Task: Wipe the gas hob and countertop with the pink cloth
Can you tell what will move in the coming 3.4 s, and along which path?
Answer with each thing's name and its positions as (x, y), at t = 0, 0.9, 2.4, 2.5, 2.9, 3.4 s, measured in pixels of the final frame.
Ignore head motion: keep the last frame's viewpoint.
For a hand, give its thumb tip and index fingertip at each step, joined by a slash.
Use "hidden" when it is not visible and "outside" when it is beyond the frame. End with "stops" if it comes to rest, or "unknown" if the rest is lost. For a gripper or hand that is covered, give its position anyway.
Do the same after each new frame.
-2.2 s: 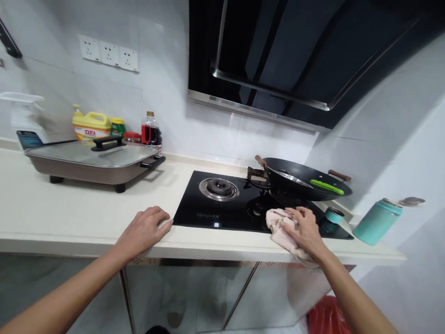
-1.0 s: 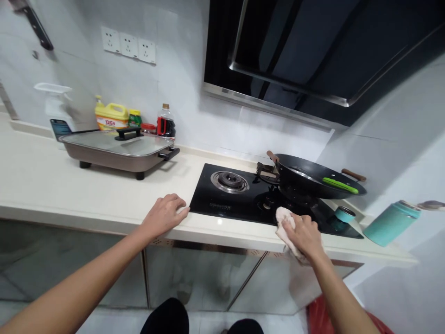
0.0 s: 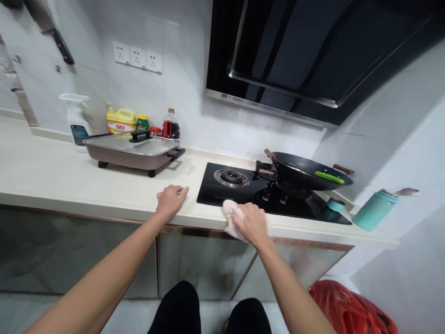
pink cloth: (239, 221) (235, 209) (223, 212) (218, 208) (210, 195) (213, 205)
left hand: (186, 188)/(185, 195) (190, 193)/(189, 199) (196, 200)/(196, 197) (200, 202)/(198, 194) (209, 198)/(204, 182) (223, 201)/(219, 189)
right hand: (232, 215)/(236, 210) (232, 183)/(235, 187) (220, 198)/(218, 199) (218, 191)/(213, 191) (237, 195)/(235, 194) (296, 221)/(297, 214)

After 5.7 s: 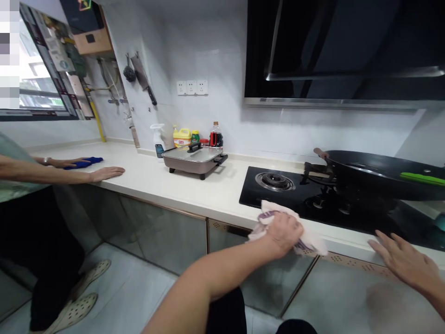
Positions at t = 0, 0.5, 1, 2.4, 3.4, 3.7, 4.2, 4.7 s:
pink cloth: (286, 230) (254, 221) (204, 209) (286, 231) (371, 260) (437, 272) (387, 243) (276, 214)
left hand: (295, 232)/(297, 225) (254, 233)/(257, 216) (204, 217)/(211, 203) (274, 219)/(274, 199) (248, 199)/(244, 198) (249, 200)/(245, 198) (249, 199)/(245, 197) (249, 198)/(249, 199)

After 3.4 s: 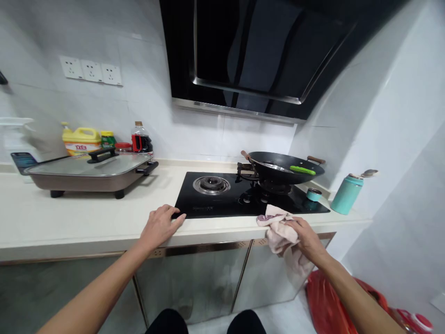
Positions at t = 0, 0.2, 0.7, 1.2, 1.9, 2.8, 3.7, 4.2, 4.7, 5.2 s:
pink cloth: (284, 238) (313, 232) (290, 221) (213, 223) (198, 222) (187, 239) outside outside outside outside
left hand: (183, 215)/(180, 213) (184, 215)/(180, 213) (185, 214)/(181, 213) (182, 214)/(184, 215) (170, 205)/(173, 199) (136, 221)/(143, 209) (4, 206)/(11, 213) outside outside outside
right hand: (294, 235)/(282, 224) (323, 219)/(318, 208) (278, 213)/(285, 208) (219, 203)/(216, 196) (211, 225)/(208, 208) (212, 223)/(210, 222) (103, 292)/(121, 281) (66, 329)/(57, 333) (75, 323)/outside (144, 272)/(148, 277)

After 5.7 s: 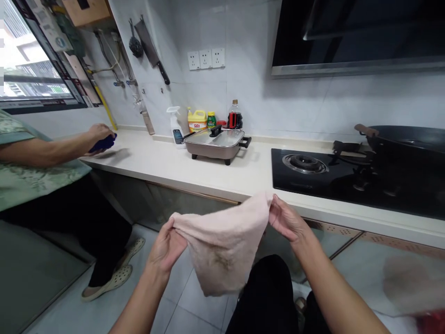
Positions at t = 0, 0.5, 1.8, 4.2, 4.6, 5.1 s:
pink cloth: (224, 243) (227, 240) (263, 165) (261, 180) (262, 178) (279, 181)
left hand: (178, 219)/(182, 216) (184, 218)/(184, 223) (205, 118)/(205, 116) unknown
right hand: (266, 199)/(258, 200) (260, 214)/(264, 217) (349, 99)/(349, 104) (303, 175)/(305, 171) (331, 191)/(325, 192) (330, 191)/(326, 194)

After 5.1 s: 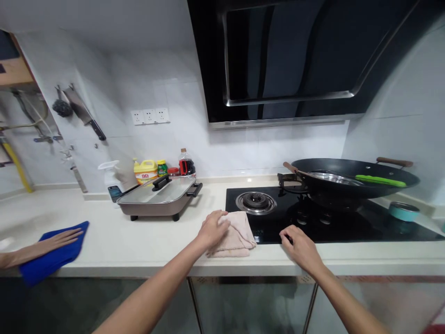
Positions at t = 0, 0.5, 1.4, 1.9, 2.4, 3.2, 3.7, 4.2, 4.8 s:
pink cloth: (233, 235) (229, 232) (232, 193) (217, 190) (213, 203) (204, 236) (215, 200) (217, 215) (221, 244)
left hand: (230, 222)/(229, 212) (245, 235)/(238, 219) (241, 188)/(236, 185) (226, 187)/(220, 185) unknown

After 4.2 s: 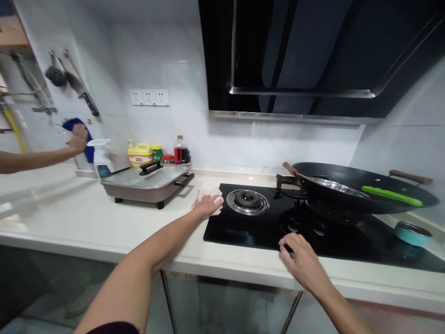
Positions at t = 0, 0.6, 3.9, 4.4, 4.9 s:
pink cloth: (206, 209) (202, 240) (200, 237) (200, 237) (207, 237)
right hand: (283, 248)/(281, 248) (289, 259)/(280, 248) unknown

